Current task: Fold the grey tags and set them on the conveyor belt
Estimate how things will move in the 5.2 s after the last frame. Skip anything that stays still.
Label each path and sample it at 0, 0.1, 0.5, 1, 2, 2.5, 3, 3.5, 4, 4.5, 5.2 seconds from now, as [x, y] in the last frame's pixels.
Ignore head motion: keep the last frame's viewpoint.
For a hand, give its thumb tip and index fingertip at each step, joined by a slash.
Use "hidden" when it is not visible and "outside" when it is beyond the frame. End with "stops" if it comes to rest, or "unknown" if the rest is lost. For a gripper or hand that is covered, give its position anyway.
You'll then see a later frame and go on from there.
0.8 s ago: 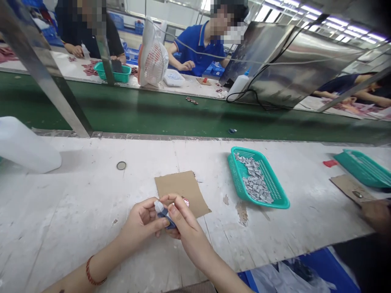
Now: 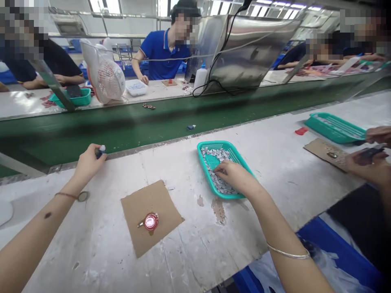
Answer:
blue and grey plastic part: [100, 151] [105, 146] [49, 159] [49, 159] [49, 159] [49, 159] [49, 159] hidden hidden hidden hidden
blue and grey plastic part: [191, 127] [191, 127] [191, 127] [185, 128] [113, 210] [110, 216] [115, 217] [119, 220] [122, 219] stops
small grey tag: hidden hidden [230, 180] [210, 211] [157, 219] [142, 220] [145, 217] [146, 213] [117, 222] [117, 223] [105, 227]
left hand: [108, 154]/[103, 148] [109, 149]/[108, 145] [142, 139]/[141, 136] [181, 133]/[184, 130] [120, 209]/[122, 204] [119, 217]/[120, 211] [120, 219]/[121, 213] [120, 224]/[122, 217] [119, 225]/[123, 218] [118, 226]/[121, 221] [111, 229]/[114, 225]
right hand: [218, 172]/[214, 175] [219, 171]/[216, 175] [234, 182]/[226, 178] [214, 212]/[210, 211] [161, 220]/[157, 219] [144, 219]/[141, 223] [145, 218]/[144, 219] [143, 212]/[147, 212] [116, 223]/[120, 220] [113, 225]/[118, 224] [98, 218]/[104, 218]

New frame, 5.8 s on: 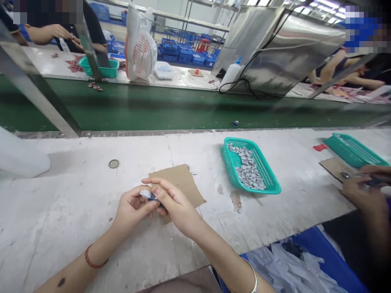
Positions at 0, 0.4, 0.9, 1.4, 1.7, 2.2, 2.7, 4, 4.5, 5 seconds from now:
blue and grey plastic part: [150, 196] [123, 166] [119, 125] [93, 125] [93, 125] [93, 125] [93, 125] [93, 125] [93, 125] hidden
blue and grey plastic part: [235, 123] [235, 123] [235, 123] [235, 123] [235, 123] [217, 122] [178, 162] [156, 183] [159, 186] [160, 187]
small grey tag: [145, 174] [142, 165] hidden hidden hidden hidden hidden hidden hidden hidden
small grey tag: hidden hidden hidden [243, 163] [245, 165] [245, 167] [238, 165] [176, 196] [177, 191] [166, 184]
left hand: [159, 199]/[158, 196] [141, 166]/[140, 163] [132, 123]/[130, 122] [186, 119]/[187, 117] [221, 127]/[221, 119] [215, 126]/[213, 124] [179, 165]/[173, 159] [161, 186]/[161, 180] [162, 189]/[162, 185] [163, 190]/[163, 186]
right hand: [153, 186]/[142, 182] [243, 162]/[235, 159] [244, 167]/[236, 163] [249, 165]/[243, 164] [250, 167]/[246, 165] [248, 168]/[245, 169] [241, 169]/[236, 166] [180, 194]/[177, 201] [177, 191]/[176, 192] [165, 186]/[166, 183]

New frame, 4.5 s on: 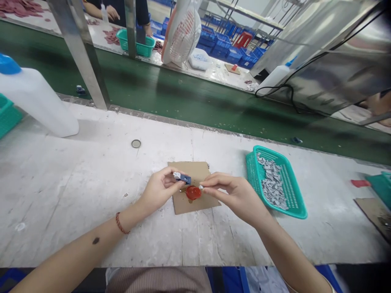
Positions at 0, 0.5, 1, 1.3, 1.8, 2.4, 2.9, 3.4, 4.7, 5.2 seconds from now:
blue and grey plastic part: [183, 177] [183, 179] [181, 179] [180, 179] [182, 181] [179, 181] [151, 163] [146, 112] [120, 103] [120, 103]
blue and grey plastic part: [298, 140] [298, 140] [298, 140] [298, 140] [298, 140] [298, 140] [298, 140] [298, 140] [273, 128] [263, 145]
small grey tag: [201, 187] [191, 178] [186, 178] [185, 179] [190, 181] [182, 170] [177, 162] hidden hidden hidden
small grey tag: hidden hidden hidden hidden hidden hidden hidden [275, 167] [279, 165] [280, 156]
left hand: [185, 182]/[184, 178] [185, 182]/[185, 178] [185, 182]/[184, 179] [185, 183]/[183, 179] [188, 184]/[186, 181] [189, 185]/[187, 179] [178, 164]/[174, 157] [175, 118]/[172, 108] [251, 129]/[253, 130] [222, 145]/[224, 144]
right hand: [201, 188]/[198, 188] [192, 179]/[191, 177] [186, 180]/[185, 181] [186, 181]/[184, 180] [186, 167]/[177, 173] [188, 167]/[175, 170] [254, 166]/[235, 162] [284, 174]/[272, 166] [281, 167]/[278, 164] [281, 160]/[278, 156]

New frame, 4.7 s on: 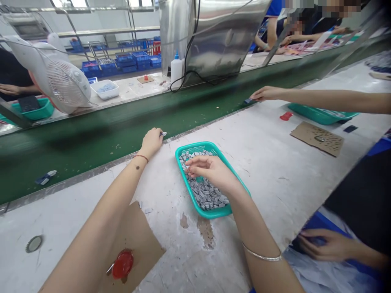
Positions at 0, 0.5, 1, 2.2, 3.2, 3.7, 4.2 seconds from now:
blue and grey plastic part: [162, 134] [84, 209] outside outside outside outside outside
small grey tag: [186, 166] [176, 161] [97, 262] [98, 275] [97, 253] [92, 259] [84, 259]
left hand: [164, 135]/[166, 134] [115, 187]/[120, 182] [74, 251]/[78, 239] [80, 259]/[83, 247] [96, 264]/[99, 250] [95, 264]/[99, 252] [83, 267]/[88, 255]
right hand: [188, 169]/[186, 166] [178, 166]/[177, 160] [103, 259]/[92, 264] [105, 278]/[93, 292] [101, 253]/[99, 253] [99, 256]/[92, 263] [94, 265]/[72, 262]

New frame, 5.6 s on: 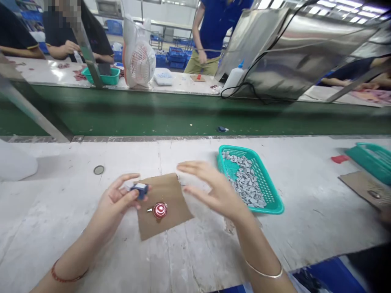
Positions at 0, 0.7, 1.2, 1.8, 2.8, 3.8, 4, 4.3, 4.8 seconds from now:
blue and grey plastic part: [140, 190] [110, 130] [88, 130] [88, 130] [88, 130] [88, 130] [88, 130] [88, 130] hidden
blue and grey plastic part: [223, 129] [223, 129] [223, 129] [210, 126] [132, 190] [128, 193] [127, 193] [126, 193] [134, 198]
small grey tag: hidden hidden [230, 170] [230, 164] [171, 193] [155, 208] [156, 208] [155, 209] [159, 191]
left hand: [141, 189]/[140, 180] [123, 127]/[120, 129] [183, 126]/[184, 124] [202, 131]/[205, 129] [141, 190]/[142, 184] [141, 192]/[143, 185] [140, 191]/[143, 185] [141, 193]/[143, 186] [148, 198]/[150, 193]
right hand: [187, 184]/[180, 170] [230, 171]/[228, 174] [232, 172]/[228, 174] [231, 168]/[230, 168] [171, 193]/[169, 190] [157, 208]/[153, 207] [157, 209]/[154, 211] [157, 209]/[155, 213] [159, 192]/[160, 194]

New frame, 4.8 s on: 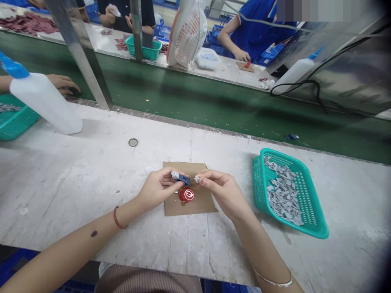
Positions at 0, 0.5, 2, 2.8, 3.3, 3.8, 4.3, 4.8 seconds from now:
blue and grey plastic part: [181, 177] [180, 178] [193, 192] [188, 104] [194, 100] stops
blue and grey plastic part: [293, 137] [293, 137] [293, 137] [293, 137] [293, 137] [279, 119] [304, 120] [202, 159]
small grey tag: [197, 178] [187, 179] [194, 191] hidden hidden hidden hidden hidden
small grey tag: hidden hidden hidden hidden hidden [271, 181] [281, 166] [210, 183]
left hand: [184, 182]/[185, 177] [185, 184]/[185, 180] [193, 191]/[196, 187] [169, 108]/[164, 108] [201, 106]/[200, 103] [236, 126]/[237, 124] [216, 133]/[221, 128] [182, 160]/[183, 157]
right hand: [198, 179]/[196, 181] [188, 181]/[187, 181] [187, 198]/[185, 180] [275, 182]/[268, 180] [279, 186]/[268, 180] [276, 185]/[269, 184] [286, 169]/[276, 163] [215, 184]/[207, 178]

